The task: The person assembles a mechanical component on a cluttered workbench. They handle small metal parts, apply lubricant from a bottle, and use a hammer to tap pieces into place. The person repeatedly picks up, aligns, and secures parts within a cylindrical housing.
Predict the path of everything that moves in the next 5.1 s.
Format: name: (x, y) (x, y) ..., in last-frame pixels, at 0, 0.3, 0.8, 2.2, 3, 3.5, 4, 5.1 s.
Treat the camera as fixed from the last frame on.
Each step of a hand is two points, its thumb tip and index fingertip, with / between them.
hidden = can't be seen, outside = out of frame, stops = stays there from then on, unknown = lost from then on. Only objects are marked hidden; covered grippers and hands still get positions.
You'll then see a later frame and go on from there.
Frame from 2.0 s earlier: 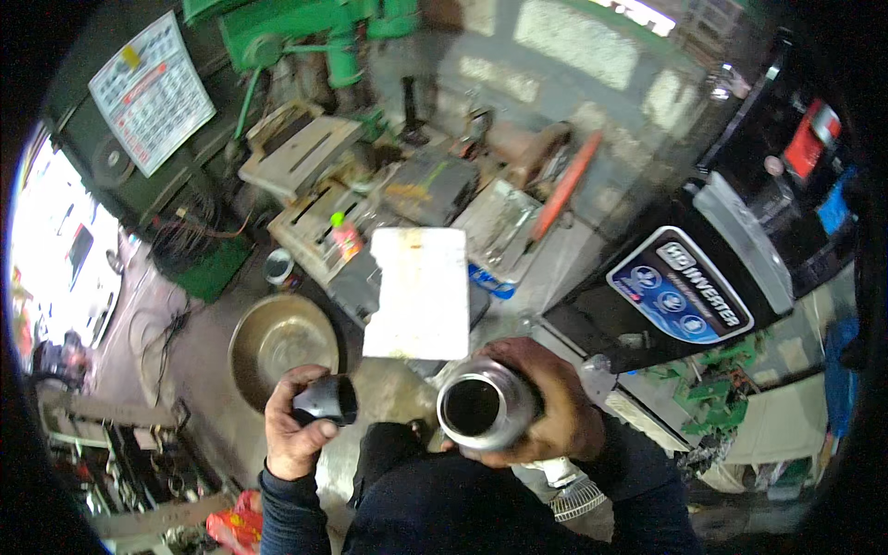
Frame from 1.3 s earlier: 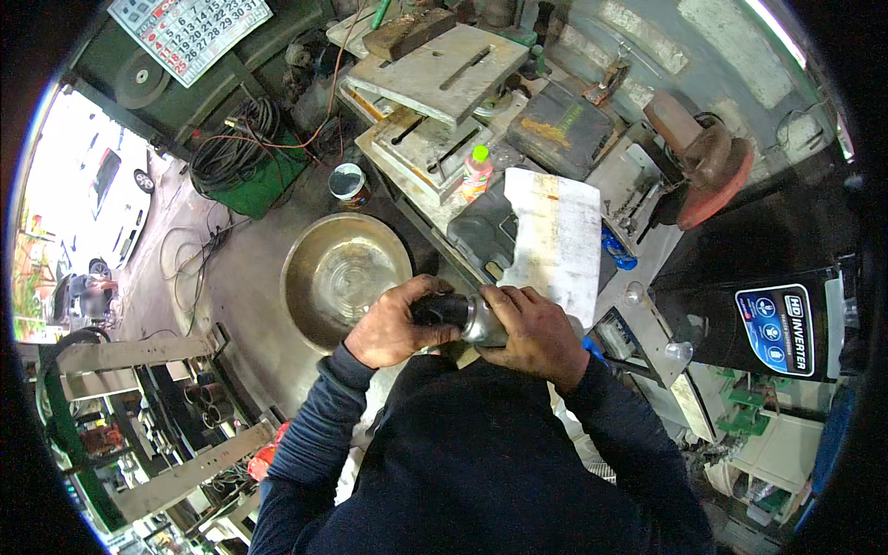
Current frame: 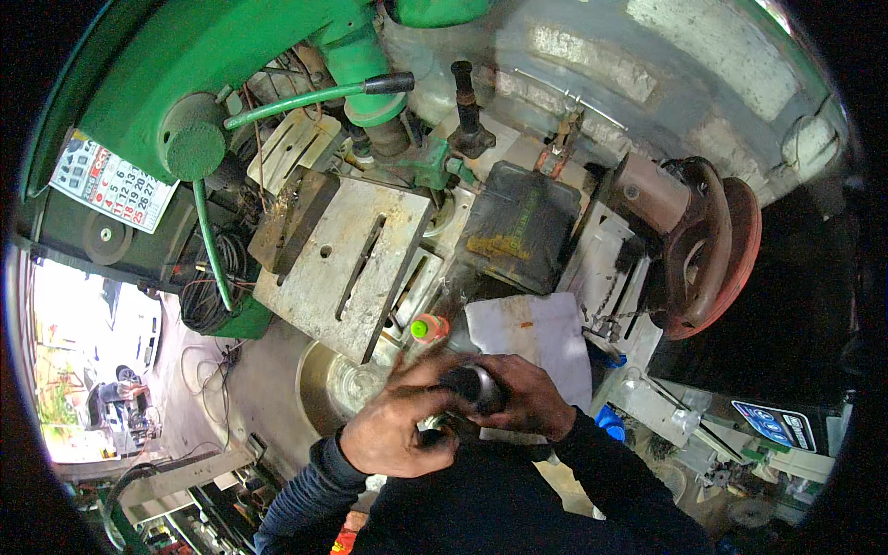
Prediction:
stainless steel bottle: (486, 390) (481, 377) (517, 110) hidden hidden hidden hidden hidden
black bottle cap: (462, 384) (462, 371) (525, 90) hidden hidden hidden hidden hidden
left hand: (467, 420)/(463, 381) (458, 428)/(479, 391) (406, 436)/(399, 414) (374, 518)/(376, 519) (295, 506)/(306, 509) (225, 434)/(234, 439) (192, 423)/(199, 425) (170, 461)/(177, 462)
right hand: (474, 423)/(475, 359) (476, 407)/(471, 346) (480, 127)/(526, 96) (541, 274)/(563, 261) (297, 366)/(309, 360) (191, 323)/(196, 319) (171, 324)/(173, 323) (140, 409)/(142, 408)

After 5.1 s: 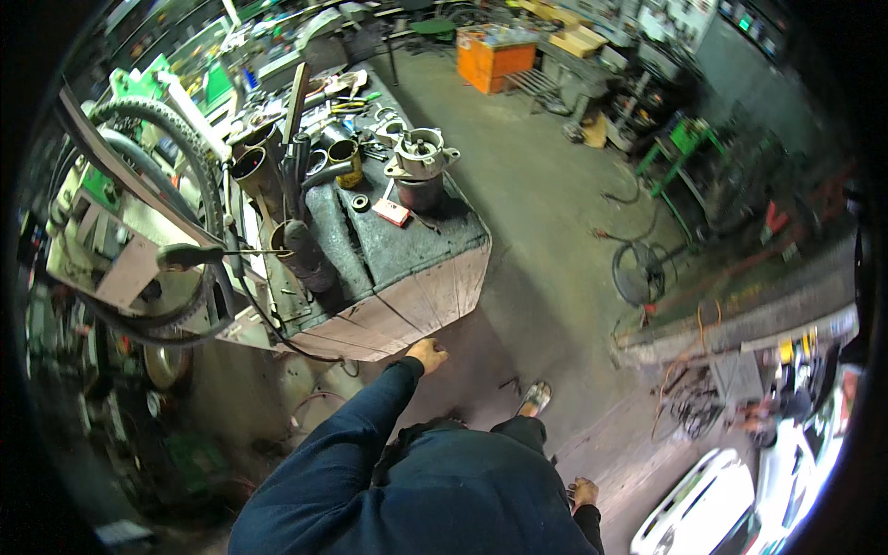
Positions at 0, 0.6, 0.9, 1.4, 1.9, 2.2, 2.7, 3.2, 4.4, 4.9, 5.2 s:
dirty pinkish rag: hidden (343, 89) (343, 89) (343, 89) (343, 89) (343, 89) (343, 89) (339, 103) (324, 96) stops
left hand: (446, 354)/(437, 351) (475, 377)/(473, 383) (498, 330)/(495, 335) (533, 292)/(533, 297) (521, 261)/(522, 269) (517, 265)/(517, 269) (539, 210)/(542, 213) (503, 245)/(503, 251) (517, 236)/(519, 243) (503, 231)/(505, 240) (518, 225)/(522, 232)
right hand: (573, 477)/(572, 477) (636, 300)/(636, 302) (605, 220)/(606, 222) (507, 133)/(510, 134) (442, 124)/(438, 125) (414, 120)/(405, 125) (381, 120)/(371, 125) (353, 96)/(337, 94) (400, 111)/(394, 112) (425, 113)/(427, 113) (415, 121)/(419, 119)

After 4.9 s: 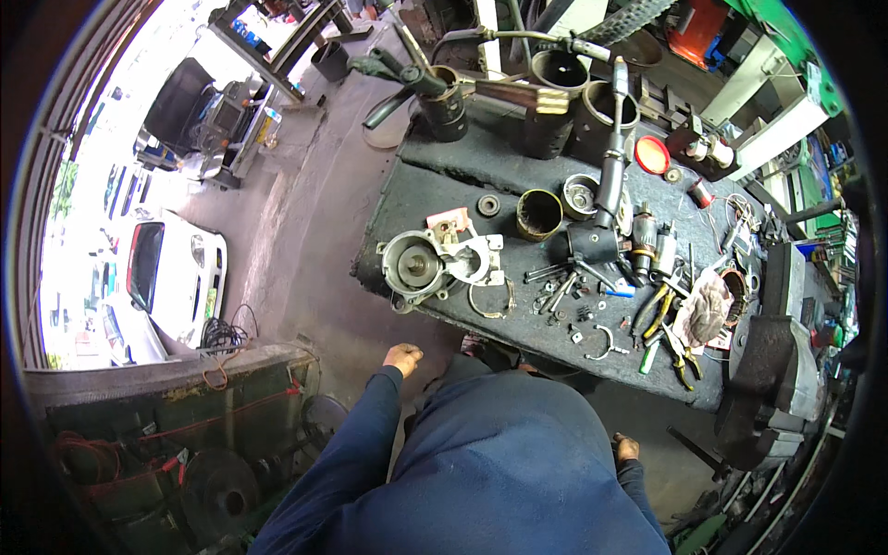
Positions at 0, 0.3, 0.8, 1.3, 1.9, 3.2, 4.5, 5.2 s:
metal fork lever: (606, 345) (606, 345) (606, 345) (606, 345) (604, 342) (545, 316) (554, 310) (545, 314)
left hand: (419, 352)/(416, 349) (416, 373)/(413, 373) (408, 352)/(407, 349) (409, 351)/(409, 350) (458, 370)/(456, 355) (541, 324)/(543, 303) (544, 319)/(545, 295) (529, 313)/(539, 297)
right hand: (613, 430)/(613, 432) (611, 408)/(610, 415) (593, 425)/(593, 429) (600, 406)/(606, 409) (612, 352)/(615, 344) (566, 320)/(556, 321) (555, 323)/(561, 312) (571, 329)/(579, 321)

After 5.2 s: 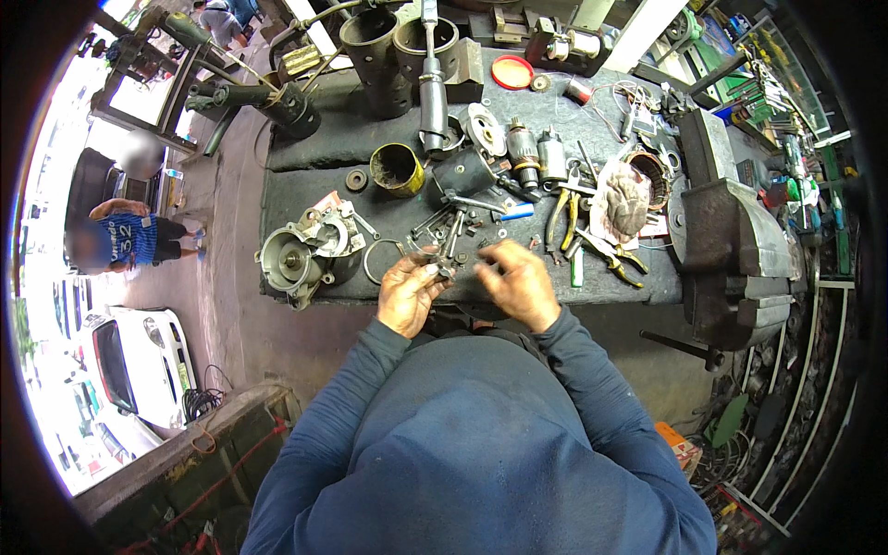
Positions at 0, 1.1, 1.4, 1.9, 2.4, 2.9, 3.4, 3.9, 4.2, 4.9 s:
metal fork lever: (441, 264) (468, 246) (450, 224) (468, 221) (475, 220) (455, 236) (448, 251) (451, 260) stops
left hand: (430, 268)/(434, 249) (449, 265)/(455, 249) (443, 242)/(448, 234) (463, 242)/(465, 230) (469, 239)/(474, 229) (428, 250)/(433, 229) (427, 266)/(435, 244) (434, 270)/(441, 250) stops
right hand: (477, 269)/(484, 259) (496, 258)/(491, 256) (450, 250)/(444, 234) (471, 250)/(469, 239) (474, 250)/(471, 238) (486, 252)/(473, 239) (470, 263)/(469, 243) (463, 268)/(459, 257) (466, 271)/(460, 261) (462, 274)/(457, 266)

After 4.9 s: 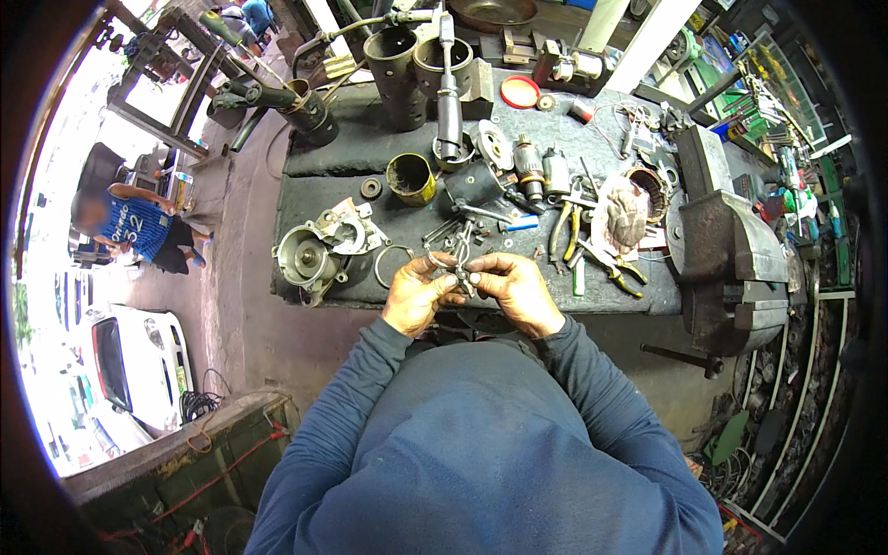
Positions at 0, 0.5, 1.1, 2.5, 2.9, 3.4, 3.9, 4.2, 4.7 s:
dirty pinkish rag: (620, 211) (620, 211) (593, 226) (513, 263) (514, 293) (518, 292) (505, 270) (520, 249) (616, 229)
metal fork lever: (459, 271) (465, 263) (496, 230) (466, 254) (487, 235) (491, 233) (486, 237) (506, 227) (498, 244)
left hand: (448, 279)/(451, 258) (456, 273)/(460, 257) (490, 237)/(485, 217) (477, 268)/(460, 222) (496, 275)/(497, 242) (494, 266)/(505, 245) (495, 256)/(498, 232) (511, 251)/(509, 227) (492, 256)/(484, 219)
right hand: (470, 279)/(466, 272) (506, 266)/(508, 250) (606, 220)/(612, 204) (526, 235)/(508, 220) (512, 253)/(504, 256) (515, 256)/(491, 243) (514, 244)/(513, 230) (530, 250)/(530, 232) (546, 258)/(551, 228)

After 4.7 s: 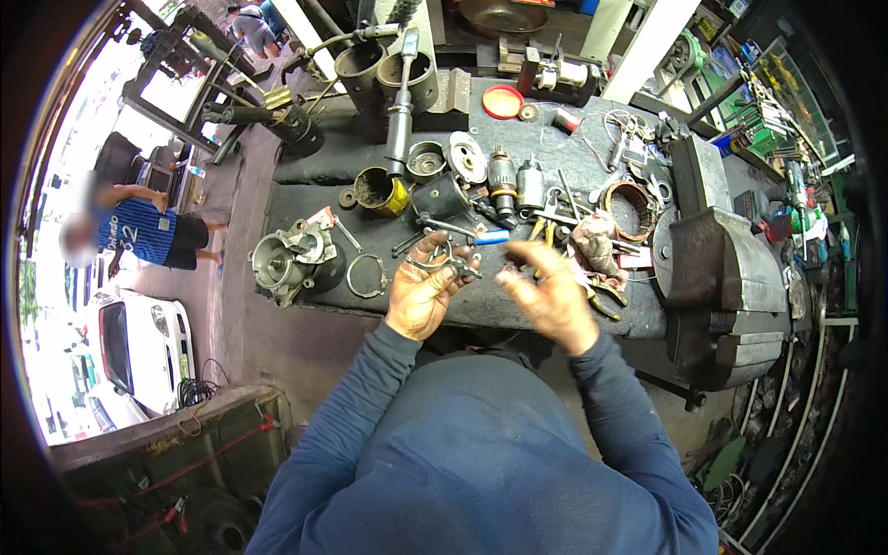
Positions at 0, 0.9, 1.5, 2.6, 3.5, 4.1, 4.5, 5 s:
metal fork lever: (447, 259) (464, 309) (466, 294) (497, 295) hidden hidden hidden hidden
small blue grease tub: hidden hidden hidden hidden (804, 247) (807, 258) (808, 265) (714, 429)
green plastic bottle of red fluid: hidden hidden hidden (797, 225) (797, 225) (797, 225) (797, 225) (775, 211)
left hand: (450, 270)/(444, 233) (466, 316)/(469, 294) (468, 310)/(450, 283) (484, 333)/(491, 314) (754, 346)/(757, 315) (774, 215)/(771, 180) (789, 274)/(795, 243) (703, 428)/(683, 431)
right hand: (506, 275)/(515, 244) (464, 326)/(474, 316) (468, 320)/(477, 306) (521, 385)/(536, 368) (616, 480)/(611, 481) (714, 433)/(712, 435) (812, 308)/(812, 299) (763, 201)/(772, 179)

